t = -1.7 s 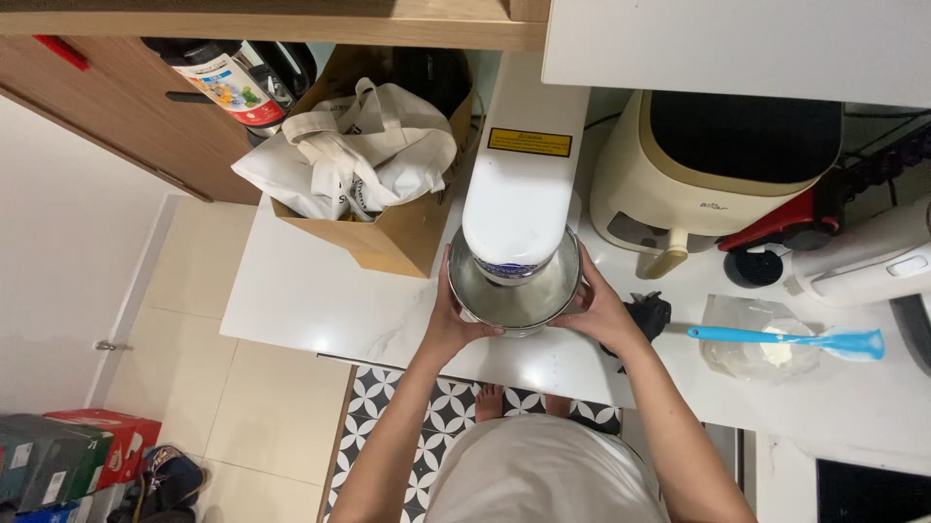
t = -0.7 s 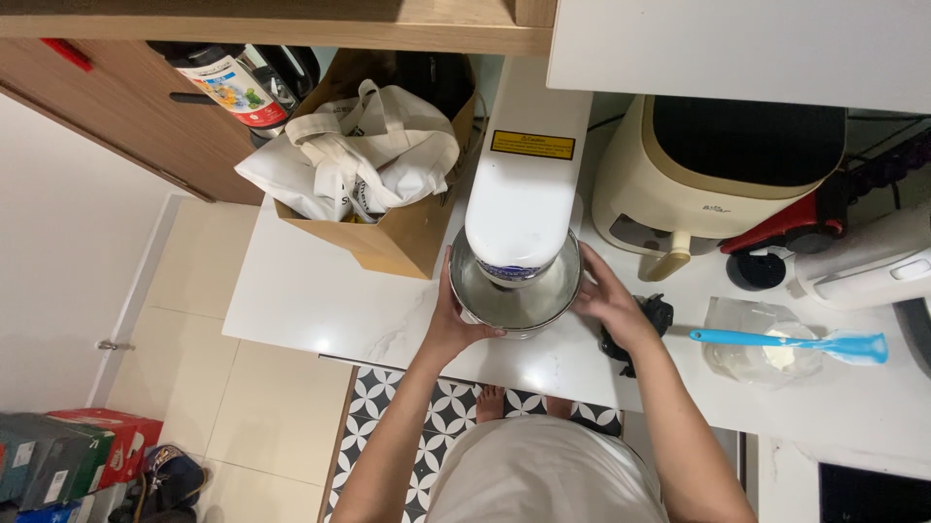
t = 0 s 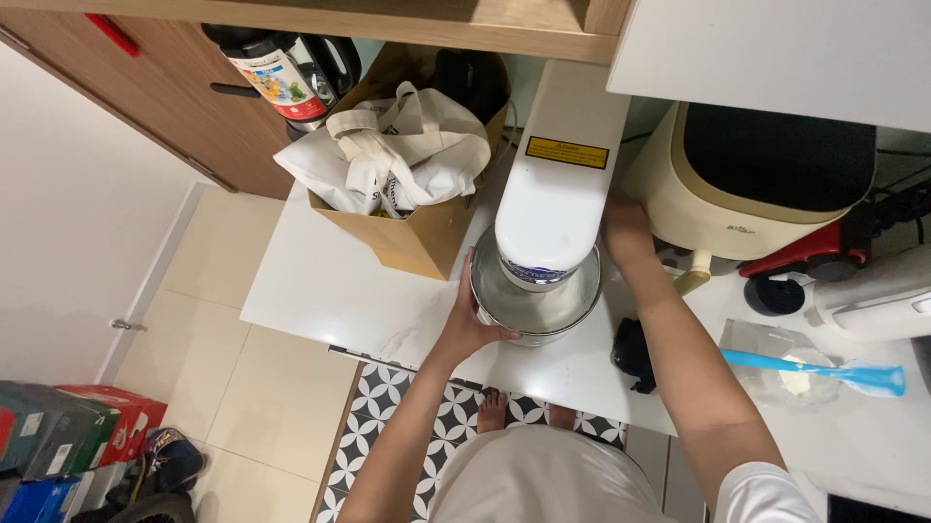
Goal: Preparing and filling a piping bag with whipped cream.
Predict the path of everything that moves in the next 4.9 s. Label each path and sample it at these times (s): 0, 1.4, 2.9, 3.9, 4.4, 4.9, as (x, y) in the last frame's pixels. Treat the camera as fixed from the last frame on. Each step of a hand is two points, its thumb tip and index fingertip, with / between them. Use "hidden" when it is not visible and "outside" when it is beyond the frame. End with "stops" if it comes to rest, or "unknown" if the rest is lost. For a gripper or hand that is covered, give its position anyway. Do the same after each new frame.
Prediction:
right hand: (601, 209)/(597, 200) (568, 331)/(592, 244) (594, 312)/(596, 248) (561, 337)/(594, 246) stops

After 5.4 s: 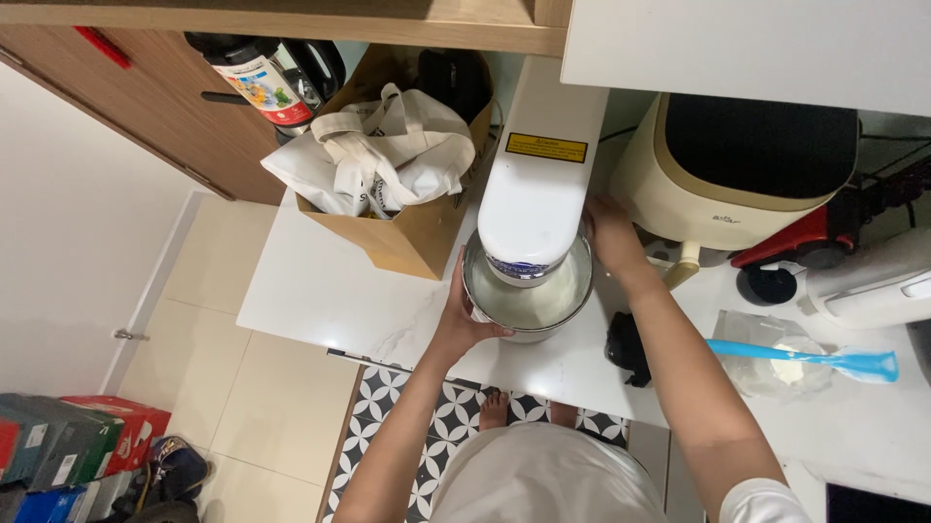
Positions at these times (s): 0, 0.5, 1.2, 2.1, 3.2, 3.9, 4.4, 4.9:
right hand: (586, 212)/(583, 203) (596, 215)/(591, 204) (554, 331)/(587, 253) stops

